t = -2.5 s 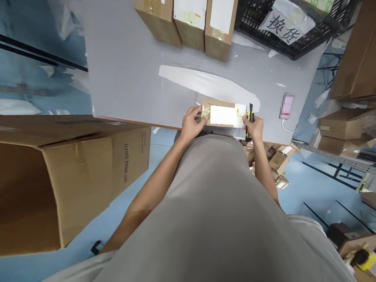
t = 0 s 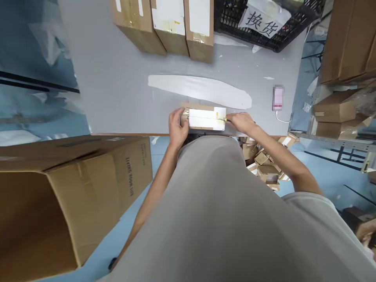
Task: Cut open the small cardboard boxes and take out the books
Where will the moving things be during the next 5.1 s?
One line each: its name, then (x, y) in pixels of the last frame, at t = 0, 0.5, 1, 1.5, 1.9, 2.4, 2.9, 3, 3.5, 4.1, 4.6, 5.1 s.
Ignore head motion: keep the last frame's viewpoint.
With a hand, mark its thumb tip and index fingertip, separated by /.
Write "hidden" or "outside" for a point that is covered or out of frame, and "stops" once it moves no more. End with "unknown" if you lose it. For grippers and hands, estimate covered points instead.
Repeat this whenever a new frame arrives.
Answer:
small taped cardboard box: (203, 118) (187, 118) (187, 118) (179, 119) (172, 114) (162, 112) (173, 110) (173, 109) (175, 111) stops
yellow and black utility knife: (229, 121) (226, 125) (223, 121) (211, 118) (201, 116) (185, 115) (188, 110) (189, 110) (173, 120) (161, 121) (157, 119) (152, 119)
left hand: (191, 117)/(185, 107) (191, 115)/(171, 102) (191, 116)/(170, 102) (171, 113)/(155, 99) (153, 110)/(145, 99) (137, 108)/(143, 99) (155, 109)/(161, 101) (148, 101)/(155, 97) (156, 103)/(158, 98) (157, 103)/(157, 98) (153, 104)/(156, 99) (153, 105)/(157, 102)
right hand: (228, 122)/(227, 121) (221, 125)/(217, 124) (217, 123)/(215, 123) unknown

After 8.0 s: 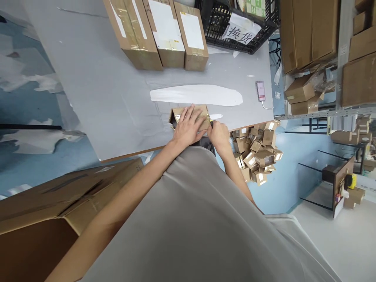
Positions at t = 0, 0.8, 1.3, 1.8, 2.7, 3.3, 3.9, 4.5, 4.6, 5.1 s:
yellow and black utility knife: (211, 123) (210, 120) (212, 123) (211, 124) (212, 140) (213, 126) (221, 122) (226, 120) (224, 119) (218, 122)
left hand: (207, 130)/(210, 117) (206, 129)/(208, 117) (206, 130)/(208, 116) (206, 130)/(208, 117) (207, 130)/(206, 114) (206, 130)/(207, 115) (207, 132)/(207, 119) (199, 128)/(196, 113) (185, 126)/(180, 109) (171, 135)/(168, 121)
right hand: (212, 127)/(212, 127) (211, 123)/(211, 124) (212, 126)/(213, 127) (210, 126)/(211, 126) (213, 142)/(214, 142) (212, 127)/(210, 128) unknown

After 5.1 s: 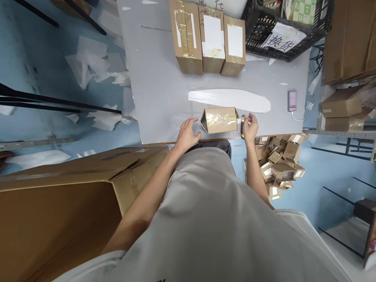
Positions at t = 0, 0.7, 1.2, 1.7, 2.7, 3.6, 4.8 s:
small taped cardboard box: (220, 120) (230, 116) (204, 118) (204, 121) (203, 117) (203, 124) hidden
small pink illustrated book: hidden hidden (198, 119) (198, 119) (200, 116) (193, 119) (247, 115)
left hand: (199, 133)/(198, 120) (210, 131)/(210, 126) (188, 129)/(192, 130) (191, 133)/(195, 134) (197, 134)/(197, 133) (196, 114)/(199, 111) unknown
right hand: (244, 116)/(247, 113) (248, 112)/(247, 115) (223, 118)/(222, 122) (226, 114)/(226, 116) (204, 113)/(211, 107) (215, 119)/(215, 109) (249, 119)/(248, 121)

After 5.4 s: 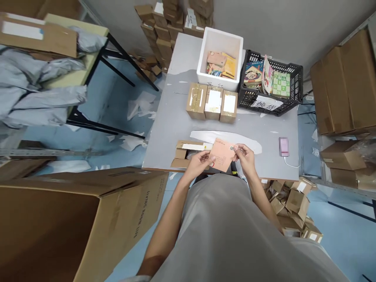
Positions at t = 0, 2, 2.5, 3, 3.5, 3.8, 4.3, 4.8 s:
small pink illustrated book: (222, 155) (173, 151) (170, 157) (167, 160) (170, 167) (170, 171) (168, 160) (178, 165)
right hand: (234, 146)/(234, 147) (188, 158)/(186, 155) (178, 160)/(184, 156) (184, 168)/(191, 156) (180, 169)/(186, 166) (179, 173)/(184, 169) (178, 171)/(184, 161) (185, 170)/(189, 166)

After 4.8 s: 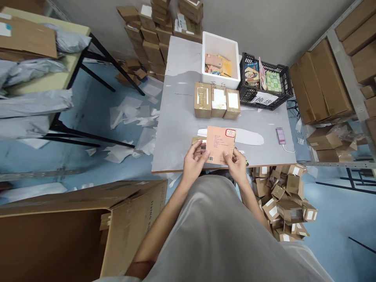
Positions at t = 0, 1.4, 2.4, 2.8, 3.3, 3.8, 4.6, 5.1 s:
small pink illustrated book: (220, 146) (215, 146) (211, 143) (202, 144) (205, 144) (210, 143) (204, 146) (215, 147)
left hand: (210, 151)/(207, 144) (208, 152)/(206, 151) (202, 141)/(204, 139) (208, 143)/(214, 148) (198, 142)/(197, 144) (198, 143)/(198, 144) (195, 147)/(198, 149) (220, 159)/(228, 155)
right hand: (224, 151)/(221, 151) (221, 149)/(219, 150) (217, 148)/(218, 148) (196, 159)/(193, 160) (216, 142)/(215, 142) (223, 142)/(219, 142) (215, 148)/(215, 150) (207, 147)/(202, 148)

